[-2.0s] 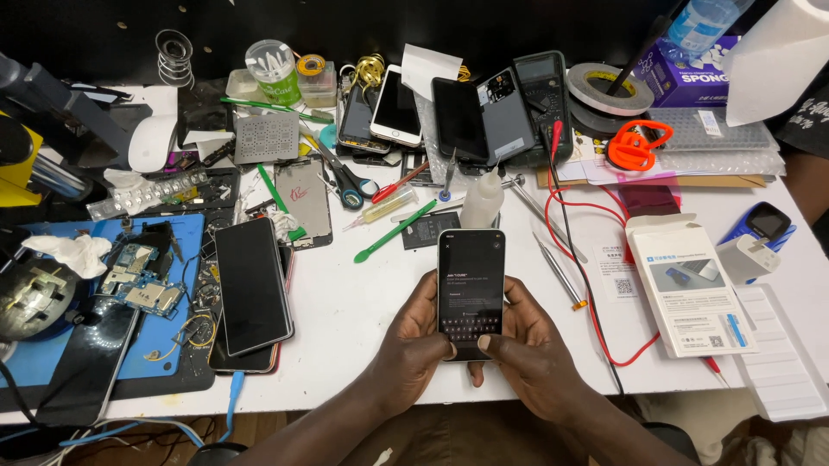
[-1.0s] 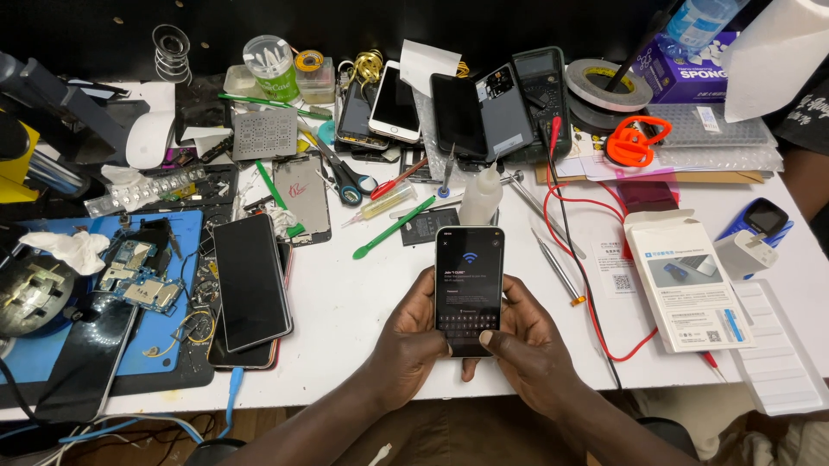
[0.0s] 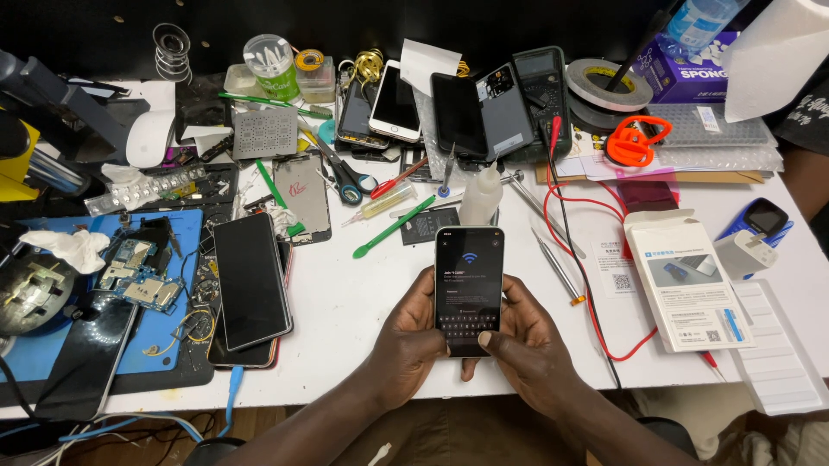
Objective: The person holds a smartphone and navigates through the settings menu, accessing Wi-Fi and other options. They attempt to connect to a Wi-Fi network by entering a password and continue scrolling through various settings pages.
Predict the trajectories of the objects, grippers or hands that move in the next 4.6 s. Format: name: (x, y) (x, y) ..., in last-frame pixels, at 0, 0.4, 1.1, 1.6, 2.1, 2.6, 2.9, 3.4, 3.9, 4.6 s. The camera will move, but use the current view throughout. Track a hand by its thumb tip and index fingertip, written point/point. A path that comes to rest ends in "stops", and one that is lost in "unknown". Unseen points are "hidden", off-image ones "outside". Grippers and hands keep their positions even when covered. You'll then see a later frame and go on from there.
pale green smartphone with lit screen: (469, 291) (468, 292) (469, 293) (470, 294) (423, 357) (449, 404) (459, 414) (464, 419) (471, 450) (469, 440)
left hand: (470, 339)/(477, 269) (451, 342)/(477, 264) (471, 343)/(478, 274) (482, 338)/(479, 285) (433, 421)/(421, 330) (439, 437)/(454, 371) (432, 448)/(449, 403) (439, 459)/(455, 409) (450, 438)/(464, 431) (440, 436)/(455, 426)
right hand: (475, 335)/(468, 288) (476, 335)/(468, 287) (477, 334)/(468, 285) (471, 335)/(467, 291) (438, 410)/(424, 361) (460, 446)/(443, 383) (469, 447)/(452, 390) (465, 448)/(450, 383) (463, 464)/(451, 400) (458, 450)/(452, 392)

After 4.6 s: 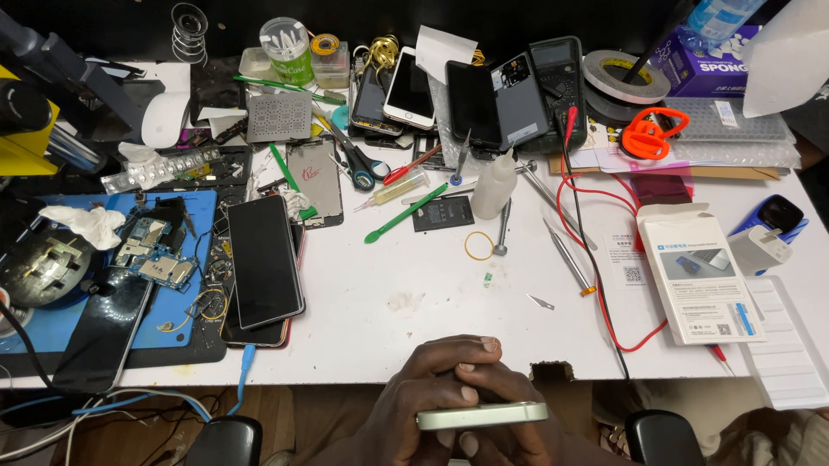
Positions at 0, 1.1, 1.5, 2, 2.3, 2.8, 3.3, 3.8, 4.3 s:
pale green smartphone with lit screen: (481, 417) (467, 271) (467, 273) (468, 276) (475, 303) (471, 297) (471, 288) (474, 300) (469, 293)
left hand: (454, 411)/(469, 401) (473, 316)/(481, 248) (465, 317)/(478, 242) (471, 326)/(481, 253) (459, 354)/(480, 296) (454, 342)/(479, 286) (476, 332)/(480, 281) (460, 348)/(478, 291) (449, 346)/(477, 273)
right hand: (468, 429)/(464, 372) (477, 315)/(476, 242) (478, 317)/(477, 244) (483, 314)/(477, 248) (490, 343)/(484, 276) (487, 335)/(469, 273) (472, 332)/(480, 257) (473, 330)/(475, 269) (483, 336)/(474, 262)

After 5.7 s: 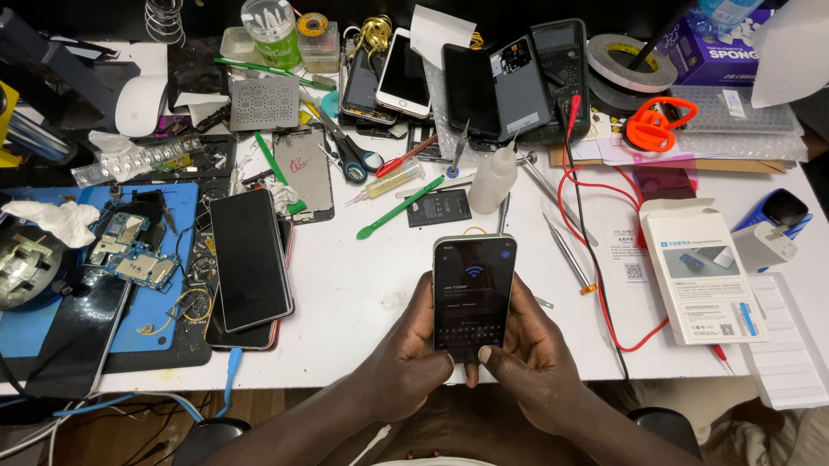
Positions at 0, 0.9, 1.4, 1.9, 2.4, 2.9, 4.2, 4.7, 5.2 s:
left hand: (448, 361)/(481, 286) (451, 357)/(480, 287) (463, 342)/(479, 280) (463, 335)/(481, 275) (462, 332)/(483, 275) (461, 333)/(482, 277) (465, 333)/(483, 275) stops
right hand: (476, 349)/(478, 261) (478, 350)/(465, 272) (474, 348)/(468, 259) (474, 342)/(466, 267) stops

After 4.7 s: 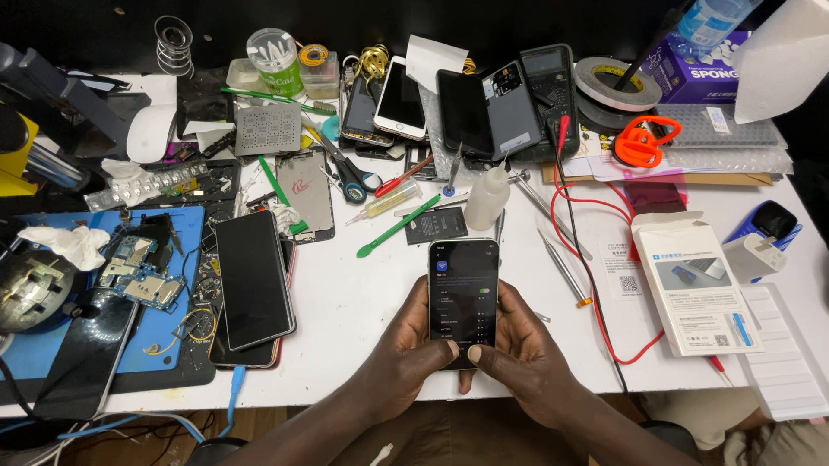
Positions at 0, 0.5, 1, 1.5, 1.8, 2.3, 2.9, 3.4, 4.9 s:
pale green smartphone with lit screen: (462, 303) (463, 304) (463, 304) (463, 303) (463, 303) (446, 290) (460, 300) (465, 304) (459, 299)
left hand: (462, 346)/(479, 286) (462, 346)/(479, 283) (459, 348)/(478, 285) (460, 349)/(479, 285) (460, 347)/(478, 279) (395, 267)/(450, 259) (405, 290)/(465, 262) (412, 294)/(473, 259) (397, 280)/(469, 267)
right hand: (467, 349)/(458, 284) (467, 349)/(458, 284) (467, 350)/(458, 284) (466, 349)/(459, 282) (466, 348)/(456, 283) (473, 331)/(483, 258) (457, 365)/(460, 310) (460, 375)/(464, 300) (495, 332)/(489, 335)

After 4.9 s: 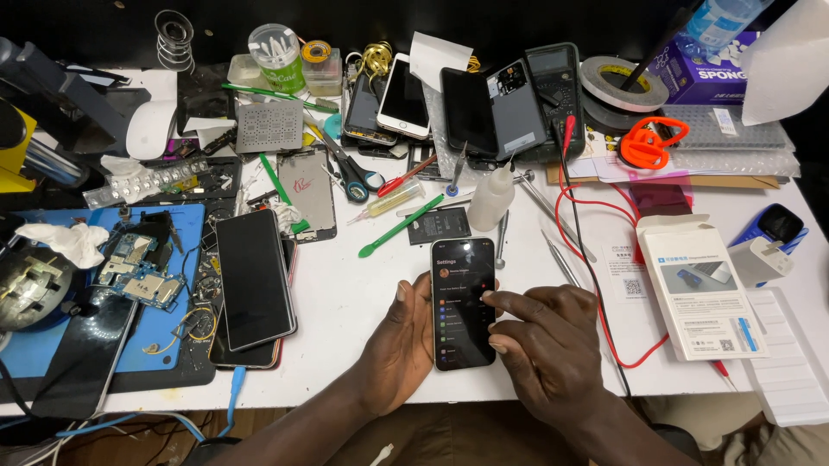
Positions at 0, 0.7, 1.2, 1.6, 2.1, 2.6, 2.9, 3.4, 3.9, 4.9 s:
left hand: (401, 284)/(474, 270) (399, 281)/(474, 269) (407, 289)/(474, 262) (417, 301)/(477, 260) (403, 283)/(474, 267) (400, 281)/(475, 265) (406, 285)/(481, 267) (402, 285)/(479, 269) (408, 290)/(485, 267) (411, 293)/(487, 268)
right hand: (501, 337)/(494, 339) (500, 350)/(495, 351) (461, 377)/(463, 317) (450, 382)/(452, 303) (520, 331)/(502, 320) (505, 332)/(487, 331) (484, 340)/(472, 326) (472, 352)/(477, 351) (457, 357)/(469, 314) (463, 349)/(477, 306)

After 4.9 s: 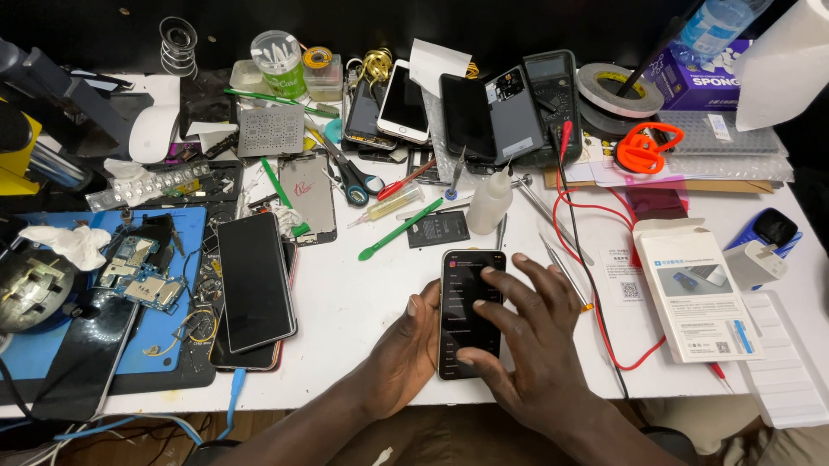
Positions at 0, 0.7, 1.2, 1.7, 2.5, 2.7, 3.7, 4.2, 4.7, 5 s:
pale green smartphone with lit screen: (471, 315) (462, 308) (463, 309) (471, 316) (469, 317) (468, 318) (453, 311) (457, 315) (460, 316) (464, 319)
left hand: (411, 294)/(486, 271) (396, 278)/(473, 269) (398, 280)/(475, 269) (411, 295)/(481, 270) (417, 304)/(489, 265) (415, 301)/(490, 265) (391, 282)/(469, 269) (399, 288)/(473, 267) (404, 292)/(476, 267) (412, 302)/(472, 258)
right hand: (463, 351)/(477, 308) (500, 346)/(485, 330) (480, 360)/(470, 353) (460, 377)/(464, 336) (458, 375)/(461, 319) (458, 376)/(464, 322) (493, 330)/(503, 349) (490, 353)/(487, 325) (460, 374)/(462, 308) (450, 386)/(449, 308)

